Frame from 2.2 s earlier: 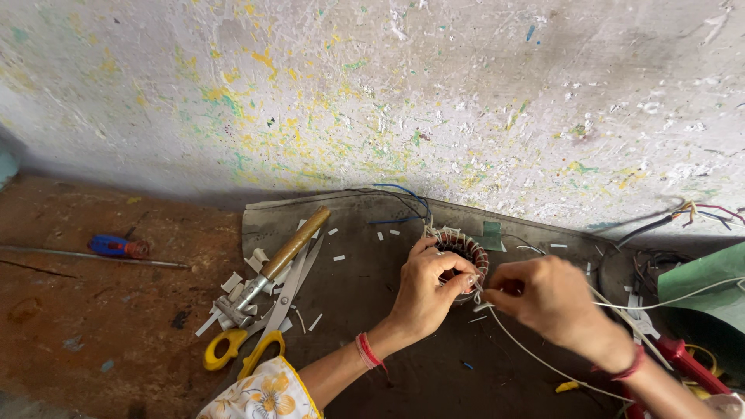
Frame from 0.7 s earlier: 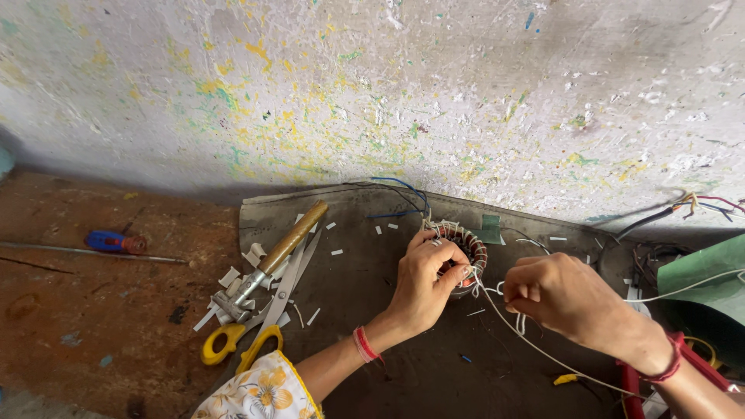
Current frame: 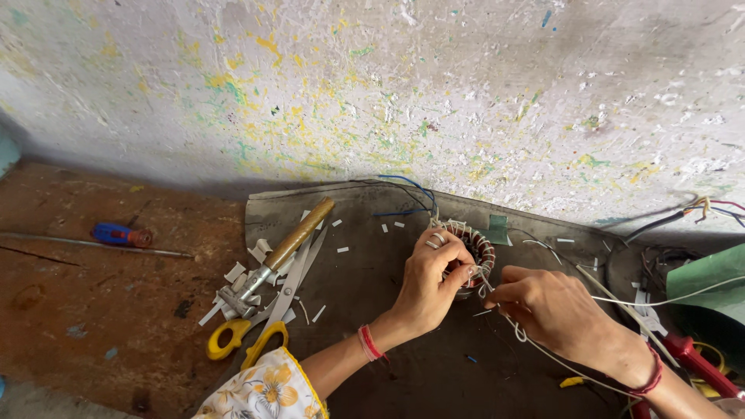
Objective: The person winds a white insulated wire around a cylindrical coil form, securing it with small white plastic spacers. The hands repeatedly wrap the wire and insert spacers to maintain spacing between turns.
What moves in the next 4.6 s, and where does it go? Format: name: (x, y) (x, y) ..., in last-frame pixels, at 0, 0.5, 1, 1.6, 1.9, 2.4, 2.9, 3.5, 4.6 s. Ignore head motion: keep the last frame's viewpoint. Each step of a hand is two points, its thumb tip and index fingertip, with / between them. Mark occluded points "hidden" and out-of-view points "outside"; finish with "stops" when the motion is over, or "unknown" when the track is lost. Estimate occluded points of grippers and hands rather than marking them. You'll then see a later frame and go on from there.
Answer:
white insulated binding wire: (501, 307) (499, 301) (496, 301) (492, 301) (499, 298) (502, 297) (500, 295) (495, 262) (490, 285)
right hand: (502, 310)/(486, 299) (504, 305)/(493, 293) (492, 294)/(495, 282) (485, 294)/(498, 285) (497, 278)/(496, 264) (474, 265)/(469, 271) (476, 250)/(470, 245) (582, 170)/(584, 167) (500, 249)/(488, 246)

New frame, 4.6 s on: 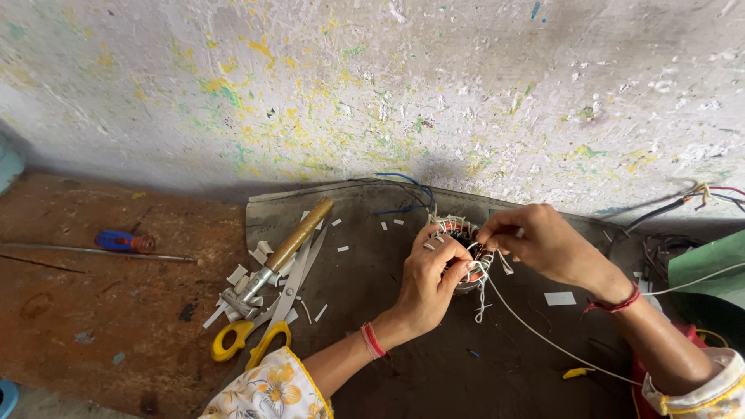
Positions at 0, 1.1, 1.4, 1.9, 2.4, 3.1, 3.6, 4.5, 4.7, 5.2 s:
white insulated binding wire: (484, 277) (485, 277) (487, 284) (489, 277) (491, 290) (502, 262) (492, 272) (501, 289) (505, 286) (486, 276)
right hand: (494, 242)/(482, 239) (488, 253)/(483, 246) (489, 278)/(471, 270) (502, 269)/(492, 259) (499, 289)/(478, 285) (660, 186)/(650, 186) (499, 268)/(505, 246) (505, 270)/(495, 270) (503, 256)/(486, 256) (490, 264)/(494, 245)

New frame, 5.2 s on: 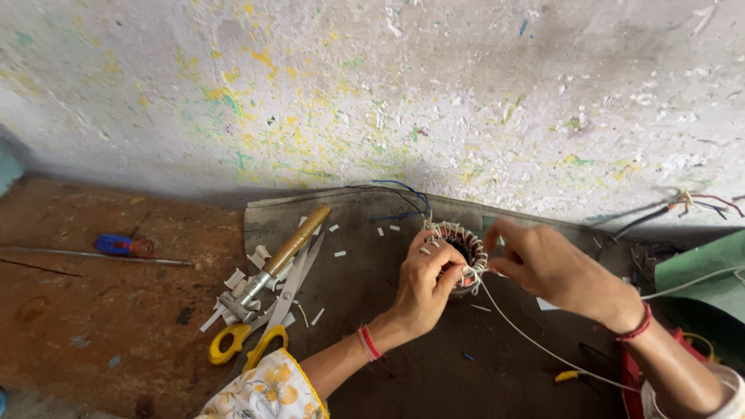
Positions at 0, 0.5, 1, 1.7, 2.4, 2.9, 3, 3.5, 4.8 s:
white insulated binding wire: (482, 280) (473, 277) (473, 283) (473, 284) (493, 302) (496, 304) (495, 304) (494, 300) (481, 284)
left hand: (463, 264)/(459, 268) (461, 263)/(457, 267) (462, 263)/(457, 268) (464, 263)/(459, 268) (463, 266)/(460, 269) (474, 286)/(464, 265) (477, 284)/(465, 267) (470, 282)/(463, 276) (478, 285)/(459, 275)
right hand: (486, 268)/(490, 250) (473, 285)/(471, 267) (473, 287)/(478, 278) (471, 291)/(472, 277) (487, 290)/(485, 292) (496, 278)/(496, 292) (494, 277)/(495, 292) (493, 277)/(491, 287) (490, 292)/(512, 303)

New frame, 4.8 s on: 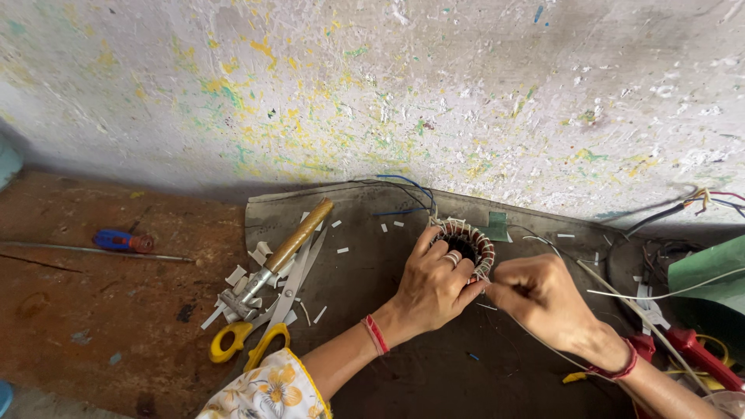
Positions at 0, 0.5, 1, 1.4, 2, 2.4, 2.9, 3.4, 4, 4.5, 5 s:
white insulated binding wire: (488, 283) (473, 289) (494, 268) (491, 274) (495, 288) stops
left hand: (484, 284)/(465, 274) (483, 282)/(460, 277) (479, 287)/(462, 280) (477, 283)/(466, 274) (482, 289)/(468, 279) (482, 288)/(467, 282) (481, 286)/(466, 283) (474, 285)/(480, 266) (470, 283)/(467, 279) (468, 278)/(465, 284) (480, 294)/(467, 277)
right hand: (497, 292)/(520, 302) (483, 321)/(511, 318) (518, 253)/(517, 265) (506, 261)/(507, 273) (499, 266)/(497, 274) (501, 267)/(499, 273) (500, 268)/(507, 278) (500, 269)/(506, 277) (498, 270)/(505, 282) stops

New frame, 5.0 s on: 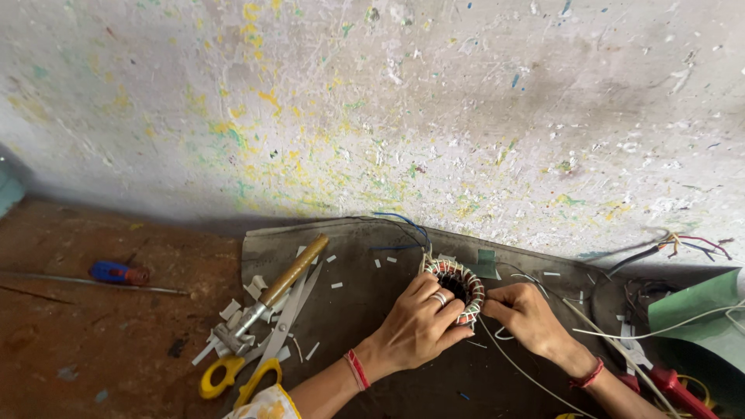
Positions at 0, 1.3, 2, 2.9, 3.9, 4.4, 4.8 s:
round copper-wound stator coil: (452, 293) (449, 293) (448, 292) (447, 282) (443, 279) (450, 282) (448, 287)
white insulated binding wire: (484, 322) (482, 325) (482, 315) (478, 314) (475, 310) (487, 313) (487, 289)
left hand: (469, 330)/(457, 313) (469, 329)/(456, 322) (465, 325)/(454, 321) (473, 319)/(446, 304) (464, 311)/(446, 306) (483, 313)/(462, 296) (468, 303)/(466, 300)
right hand: (486, 306)/(498, 318) (484, 308)/(497, 323) (499, 282)/(488, 299) (502, 271)/(488, 294) (494, 280)/(494, 307) (517, 250)/(514, 272) (535, 240)/(529, 265)

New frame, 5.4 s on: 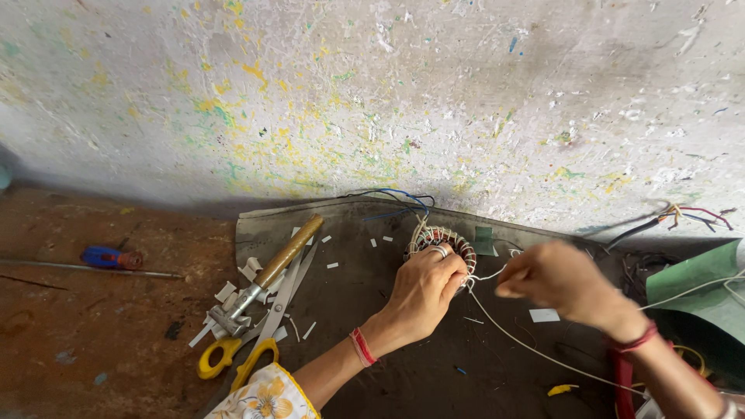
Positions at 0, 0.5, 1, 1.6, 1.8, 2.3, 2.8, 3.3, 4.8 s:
white insulated binding wire: (480, 280) (475, 298) (476, 279) (470, 285) (470, 285) (468, 280) (469, 282) (468, 281) (471, 286)
right hand: (499, 287)/(502, 280) (481, 312)/(485, 305) (490, 262)/(484, 251) (476, 271)/(471, 261) (475, 285)/(467, 270) (472, 282)/(469, 280) (476, 276)/(470, 282) (472, 275)/(469, 283) (478, 288)/(475, 283)

